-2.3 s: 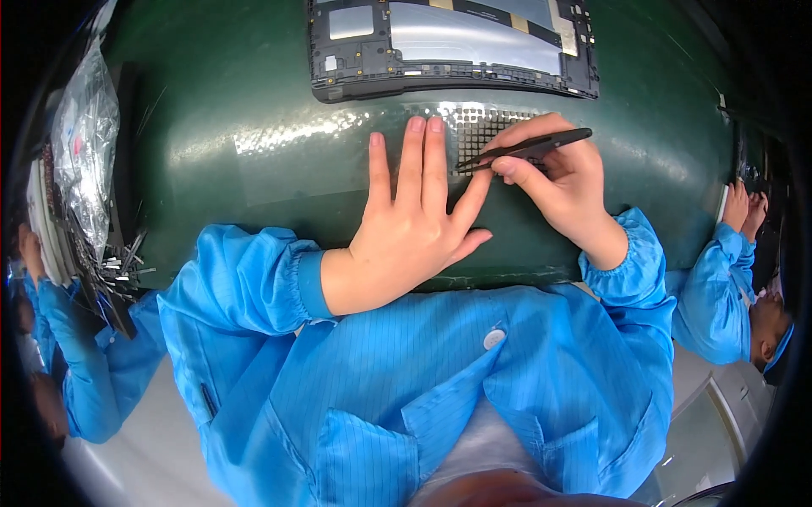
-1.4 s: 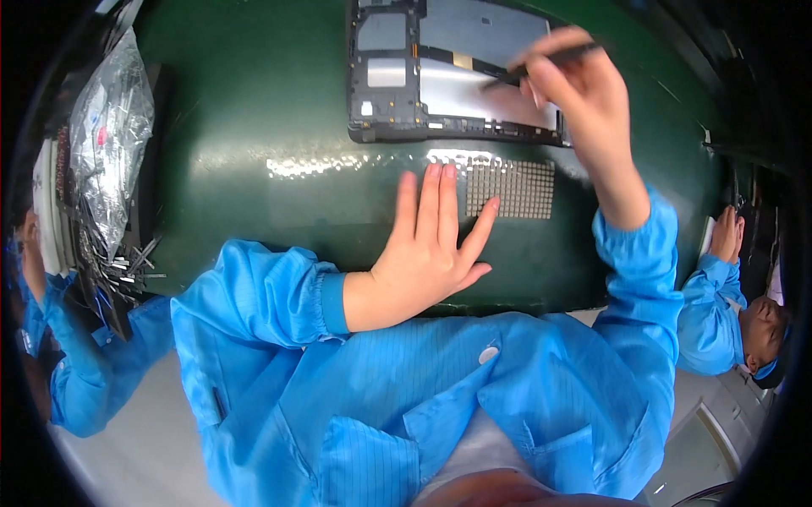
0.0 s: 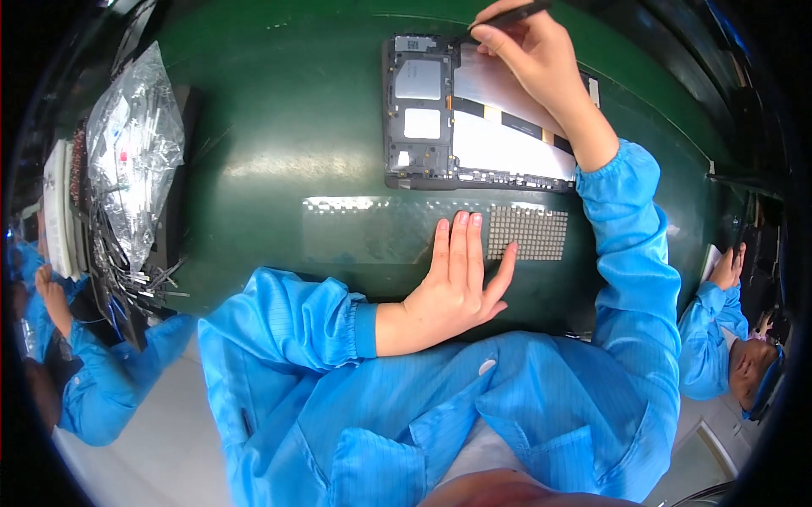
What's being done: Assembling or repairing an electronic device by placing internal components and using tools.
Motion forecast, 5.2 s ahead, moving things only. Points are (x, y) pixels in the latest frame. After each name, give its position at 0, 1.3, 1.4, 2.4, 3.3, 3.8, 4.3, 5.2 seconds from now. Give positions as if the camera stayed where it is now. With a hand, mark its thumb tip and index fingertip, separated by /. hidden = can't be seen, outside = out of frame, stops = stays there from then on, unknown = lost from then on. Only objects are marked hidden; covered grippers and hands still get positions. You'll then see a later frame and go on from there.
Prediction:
black tweezers: (507, 16) (655, 201) (661, 210) (705, 214) (593, 143) (609, 223) (562, 220) (562, 218)
black tablet housing with silver panel: (485, 117) outside outside outside outside hidden hidden hidden
black tablet housing with silver panel: hidden (724, 262) (724, 262) (677, 193) (489, 130) (488, 143) stops
left hand: (494, 304)/(512, 246) (372, 43)/(386, 18) (363, 31)/(377, 8) (442, 312)/(478, 278) (478, 306)/(511, 257) (493, 311)/(526, 253) (490, 310)/(512, 245) (489, 307)/(512, 243)
right hand: (483, 31)/(487, 22) (647, 186)/(658, 181) (647, 190)/(660, 185) (700, 207)/(713, 214) (569, 137)/(595, 120) (590, 223)/(583, 204) (540, 230)/(547, 209) (540, 228)/(545, 209)

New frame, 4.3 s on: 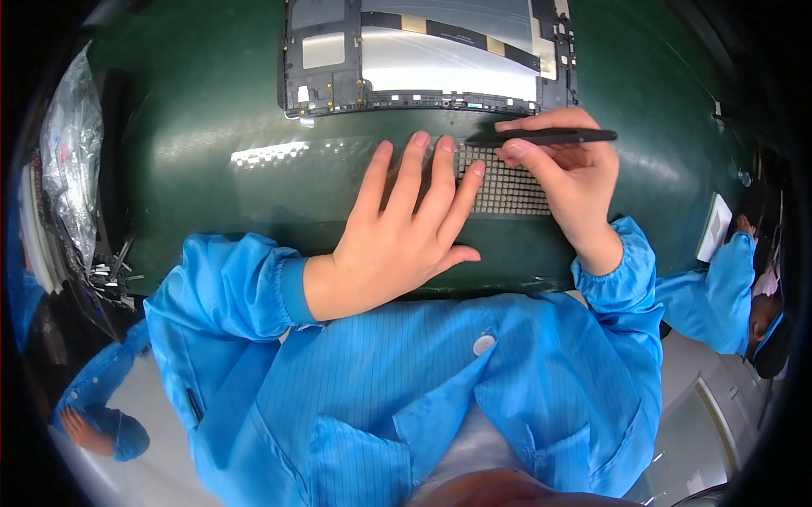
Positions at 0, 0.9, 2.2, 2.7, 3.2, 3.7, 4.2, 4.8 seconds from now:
black tweezers: (540, 137) (539, 133) (604, 104) (605, 126) (550, 136) (544, 161) (589, 103) (591, 118)
right hand: (511, 149)/(519, 123) (510, 148)/(515, 123) (579, 104)/(586, 87) (572, 118)/(583, 98) (520, 148)/(527, 123) (510, 157)/(515, 141) (563, 102)/(572, 83) (555, 116)/(570, 94)

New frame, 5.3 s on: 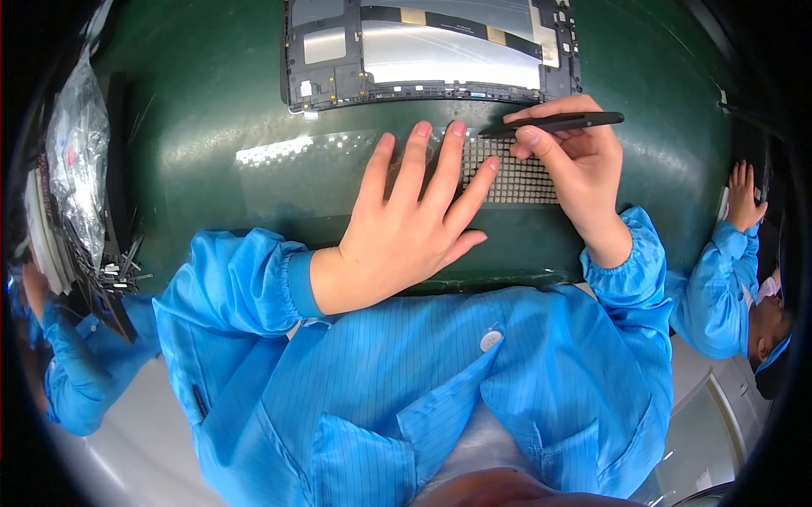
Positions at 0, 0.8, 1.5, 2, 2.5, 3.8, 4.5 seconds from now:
black tweezers: (552, 123) (507, 57) (525, 78) (534, 120) (533, 135) (534, 79) (538, 127)
left hand: (464, 235)/(492, 166) (473, 228)/(469, 165) stops
right hand: (523, 136)/(530, 111) (476, 70)/(484, 45) (488, 92)/(497, 65) (505, 131)/(512, 108) (498, 138)/(505, 118) (486, 98)/(493, 67) (504, 139)/(510, 120)

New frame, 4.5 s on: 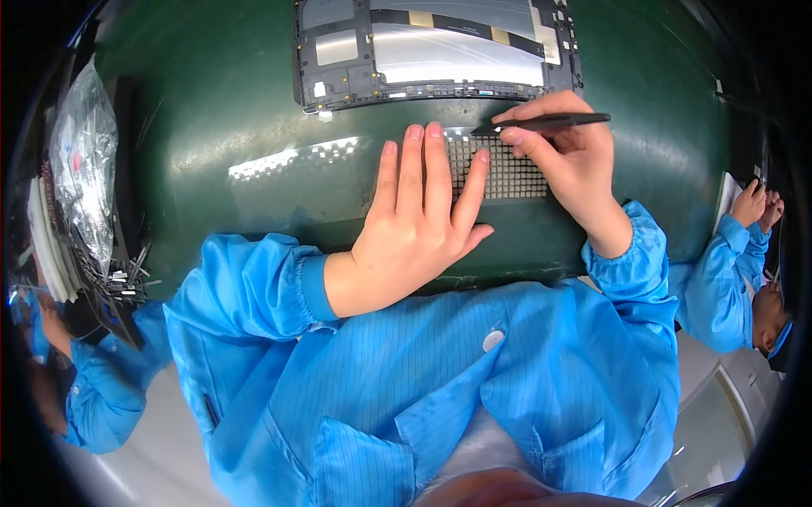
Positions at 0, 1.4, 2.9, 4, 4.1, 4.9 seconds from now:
black tweezers: (540, 123) outside (656, 67) (475, 83) (469, 94) (517, 37)
black tablet housing with silver panel: (438, 43) (438, 43) outside hidden hidden hidden
left hand: (474, 228)/(479, 158) (487, 232)/(485, 159) (259, 3)/outside unknown
right hand: (509, 136)/(513, 117) outside (645, 56)/(644, 54) (420, 108)/(414, 64) (405, 128)/(392, 91) (444, 44)/(446, 30)

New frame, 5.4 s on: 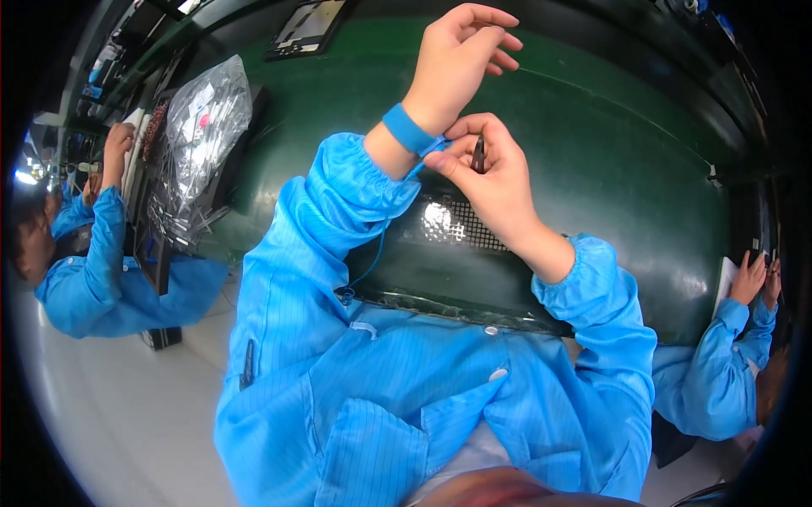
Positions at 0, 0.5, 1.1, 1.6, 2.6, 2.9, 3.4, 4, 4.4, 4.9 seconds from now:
black tweezers: (478, 155) (584, 172) (522, 180) (533, 182) (689, 211) (712, 218) (579, 123) (533, 75) (497, 51) (493, 57)
black tablet housing with silver panel: hidden hidden hidden hidden (670, 227) (663, 220) (499, 137) (487, 145) stops
left hand: (506, 32)/(514, 22) (426, 241)/(446, 225) (469, 259)/(490, 219) (479, 259)/(497, 211) (467, 249)/(495, 217) (467, 248)/(493, 215) (475, 251)/(496, 219) (481, 254)/(498, 222) stops
right hand: (431, 157)/(451, 130) (578, 164)/(566, 162) (507, 189)/(513, 173) (520, 191)/(523, 177) (726, 202)/(732, 199) (700, 209)/(715, 209) (562, 117)/(585, 112) (535, 72)/(523, 69) (480, 61)/(480, 56) (478, 66)/(479, 59)

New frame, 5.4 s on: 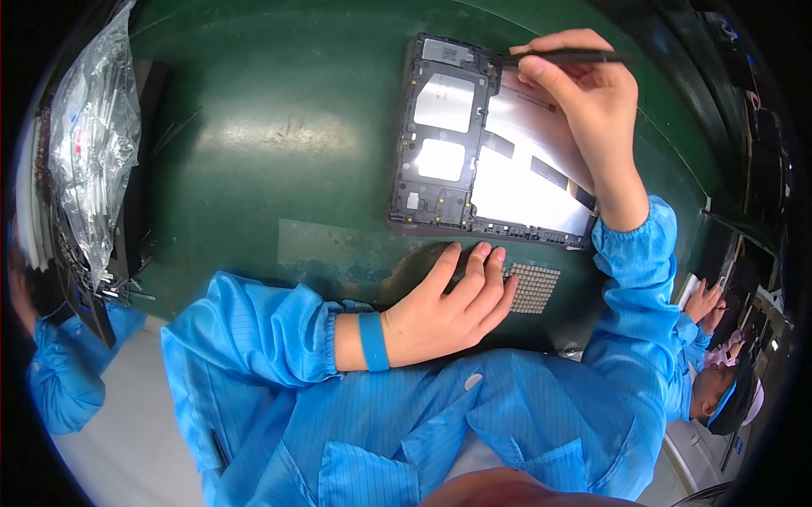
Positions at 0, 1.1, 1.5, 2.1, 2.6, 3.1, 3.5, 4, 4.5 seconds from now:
black tweezers: (566, 57) (559, 255) (557, 274) (564, 216) (565, 260) (553, 268) (586, 240) (580, 228) (579, 235)
left hand: (486, 306)/(507, 279) (469, 303)/(509, 271) (471, 305)/(509, 271) unknown
right hand: (534, 66)/(533, 45) (537, 262)/(547, 240) (533, 274)/(543, 259) (541, 219)/(551, 197) (539, 264)/(554, 242) (527, 270)/(537, 253) (561, 242)/(571, 223) (554, 229)/(566, 206) (551, 236)/(565, 212)

